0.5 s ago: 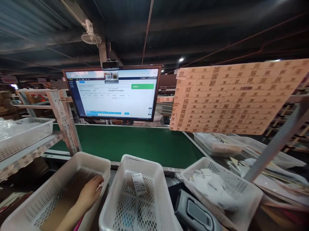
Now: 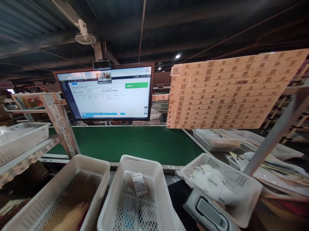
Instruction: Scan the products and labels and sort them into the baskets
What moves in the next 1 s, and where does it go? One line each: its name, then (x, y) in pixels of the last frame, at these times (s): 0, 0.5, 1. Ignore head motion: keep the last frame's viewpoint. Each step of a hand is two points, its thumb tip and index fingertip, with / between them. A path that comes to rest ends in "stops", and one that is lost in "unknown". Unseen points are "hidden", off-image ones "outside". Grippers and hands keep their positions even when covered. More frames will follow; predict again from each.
grey handheld barcode scanner: hidden (172, 215) (147, 202)
slim pink product box: (91, 215) (106, 201) (123, 185)

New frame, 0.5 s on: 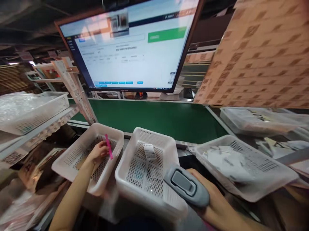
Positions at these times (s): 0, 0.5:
grey handheld barcode scanner: (186, 186) (161, 172)
slim pink product box: (122, 164) (137, 155)
right hand: (182, 193)/(181, 187) (165, 181)/(163, 171)

